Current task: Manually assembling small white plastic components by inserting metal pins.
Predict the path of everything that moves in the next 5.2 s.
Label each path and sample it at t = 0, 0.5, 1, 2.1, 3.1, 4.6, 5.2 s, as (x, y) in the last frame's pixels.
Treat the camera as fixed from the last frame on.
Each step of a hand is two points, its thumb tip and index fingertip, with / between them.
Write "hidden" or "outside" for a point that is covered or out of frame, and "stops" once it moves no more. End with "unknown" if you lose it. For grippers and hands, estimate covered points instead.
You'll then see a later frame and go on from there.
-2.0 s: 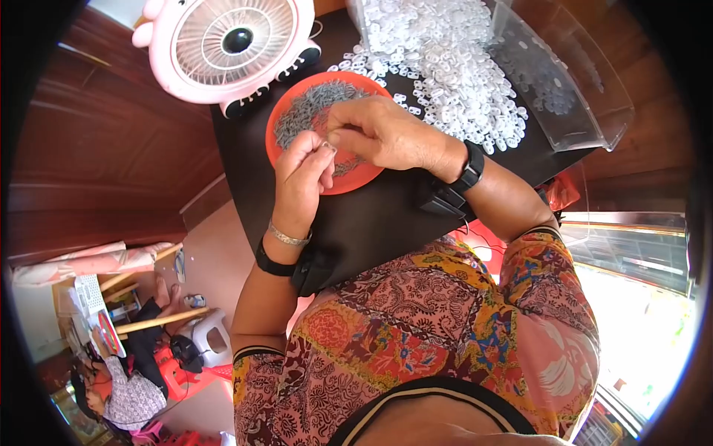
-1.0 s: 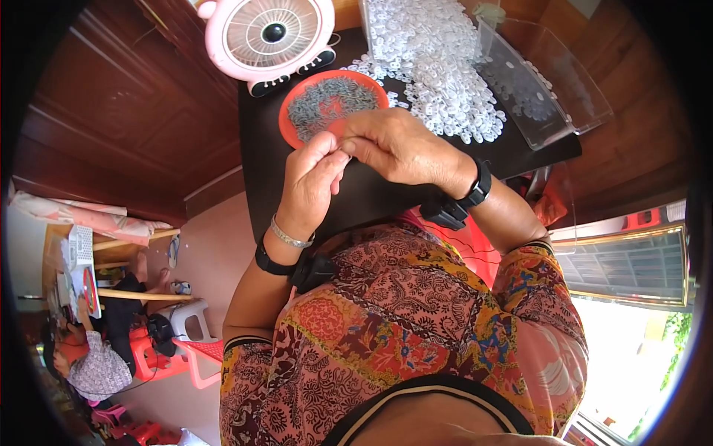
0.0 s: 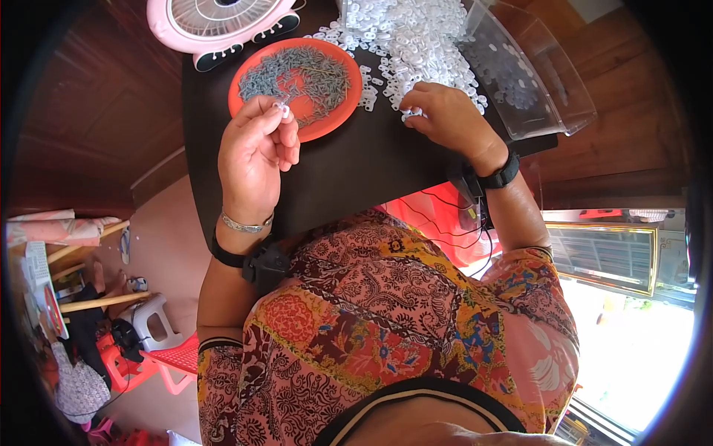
small white plastic piece: (282, 109) (292, 120) (297, 123) (287, 117) (290, 121) (294, 119) (298, 124)
small white plastic piece: (410, 114) (371, 113) (315, 120) (297, 101) (298, 103) (295, 112) (299, 117)
thin metal pin: (286, 101) (296, 111) (300, 114) (290, 109) (293, 112) hidden hidden
left hand: (271, 108)/(284, 119) (282, 117)/(294, 130) (286, 120)/(302, 129) (281, 118)/(288, 129) (287, 121)/(289, 132) (288, 119)/(298, 127) (286, 114)/(302, 126)
right hand: (410, 119)/(411, 110) (378, 120)/(376, 110) (324, 119)/(311, 107) (306, 96)/(298, 92) (308, 99)/(299, 95) (303, 131)/(294, 113) (301, 134)/(292, 109)

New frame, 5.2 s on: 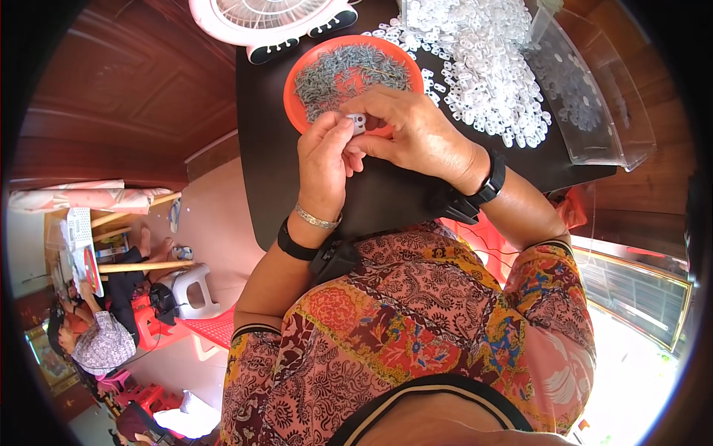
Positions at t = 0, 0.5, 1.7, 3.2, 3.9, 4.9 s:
small white plastic piece: hidden hidden hidden (367, 132) (365, 132) (349, 119)
left hand: (344, 117)/(360, 130) (342, 123)/(358, 137) (345, 122)/(366, 135) (360, 132)/(371, 144) (361, 132)/(369, 141) (348, 123)/(350, 125)
right hand: (358, 139)/(349, 114) (358, 140)/(353, 121) (537, 36)/(538, 25) (459, 68)/(462, 62) (375, 103)/(373, 95) (348, 99)/(354, 105)

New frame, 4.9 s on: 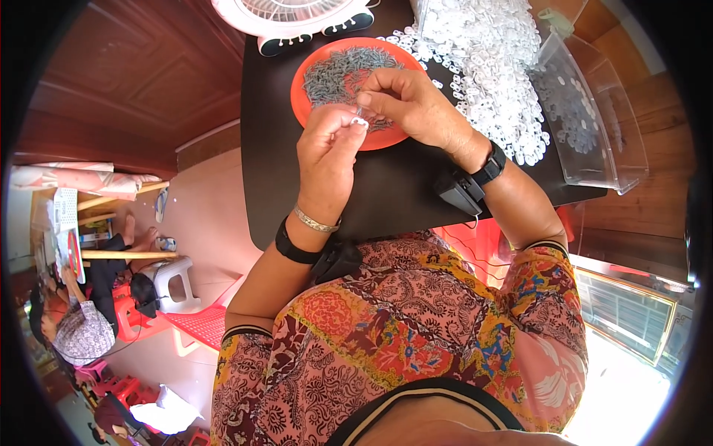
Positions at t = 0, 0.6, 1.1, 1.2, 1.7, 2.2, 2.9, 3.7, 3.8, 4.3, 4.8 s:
small white plastic piece: (360, 122) (348, 113) (347, 103) (343, 106) (353, 113) (357, 115) (354, 117) (353, 124) (353, 124) (349, 121) (344, 116)
thin metal pin: (361, 111) (365, 96) (361, 97) (360, 97) (358, 105) (358, 109) (358, 109) (355, 116) stops
small white plastic piece: hidden hidden hidden hidden hidden hidden hidden hidden hidden (383, 79) (354, 114)
left hand: (359, 125)/(360, 127) (342, 114)/(354, 115) (346, 107)/(355, 110) (342, 105)/(352, 107) (352, 115)/(357, 124) (355, 115)/(361, 127) (353, 118)/(358, 130) (349, 122)/(354, 136) (349, 122)/(355, 136) (345, 120)/(356, 131) (338, 117)/(352, 120)
right hand: (361, 101)/(365, 108) (370, 92)/(368, 99) (368, 92)/(367, 101) (368, 94)/(365, 102) (365, 98)/(366, 107) (363, 104)/(366, 114) (415, 59)/(418, 61) (438, 63)/(425, 55) (445, 68)/(435, 66) (394, 76)/(375, 66) (366, 113)/(358, 110)

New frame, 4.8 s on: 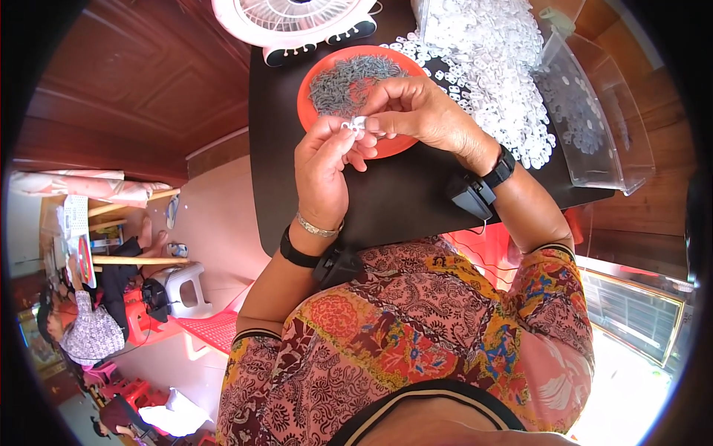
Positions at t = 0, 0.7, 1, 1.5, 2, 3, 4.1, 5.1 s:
left hand: (344, 127)/(358, 130) (354, 133)/(360, 142) (354, 135)/(360, 142) (355, 135)/(361, 145) (352, 137)/(357, 147) (352, 136)/(359, 144) (343, 128)/(359, 135) (337, 130)/(354, 138)
right hand: (371, 123)/(363, 120) (373, 116)/(360, 106) (375, 117)/(360, 107) (371, 114)/(361, 112) (372, 119)/(359, 113) (371, 122)/(360, 117) (359, 147)/(350, 123) (357, 152)/(346, 129)

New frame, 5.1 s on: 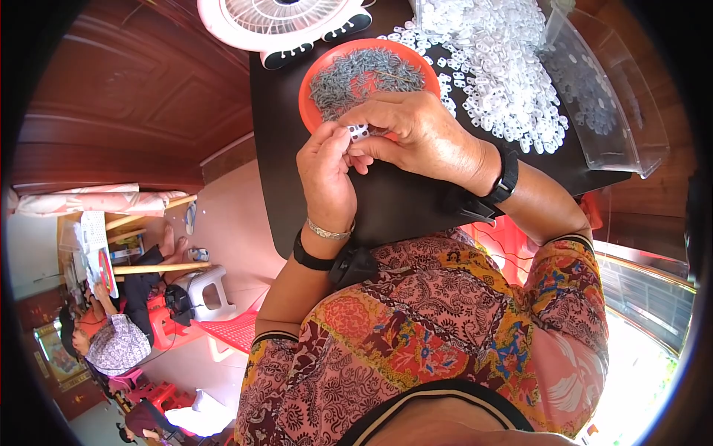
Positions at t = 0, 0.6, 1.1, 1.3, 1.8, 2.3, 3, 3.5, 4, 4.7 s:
small white plastic piece: hidden hidden hidden hidden hidden (404, 88) (365, 131) (363, 132) (369, 125) (269, 99)
left hand: (340, 127)/(359, 134) (346, 130)/(363, 145) (334, 131)/(356, 140) (342, 129)/(364, 138) (347, 130)/(366, 140) (361, 130)/(382, 133) (351, 129)/(370, 120) (352, 131)/(363, 116) (363, 128)/(376, 132) (268, 101)/(284, 114)
right hand: (362, 148)/(348, 126) (363, 148)/(356, 131) (451, 17)/outside unknown

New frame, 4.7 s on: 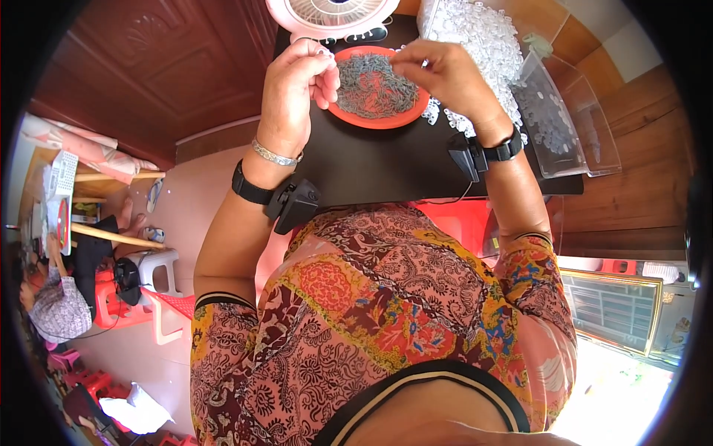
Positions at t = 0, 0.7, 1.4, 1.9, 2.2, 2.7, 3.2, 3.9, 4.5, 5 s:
small white plastic piece: (324, 52) (343, 52) (343, 58) (342, 59) (346, 61) (359, 71) (368, 79) (360, 73) (368, 79) (360, 71)
left hand: (323, 54)/(330, 67) (342, 51)/(347, 59) (341, 59)/(348, 67) (339, 61)/(347, 68) (344, 62)/(348, 70) (359, 71)/(360, 78) (368, 82)/(370, 86) (357, 73)/(361, 82) (365, 80)/(368, 87) (356, 71)/(362, 78)
right hand: (400, 66)/(399, 61) (375, 95)/(374, 91) (371, 104)/(370, 99) (374, 93)/(375, 88) (375, 84)/(368, 77) (377, 65)/(378, 77) (368, 73)/(371, 89) (379, 67)/(378, 76) (372, 75)/(374, 88) (371, 76)/(370, 86)

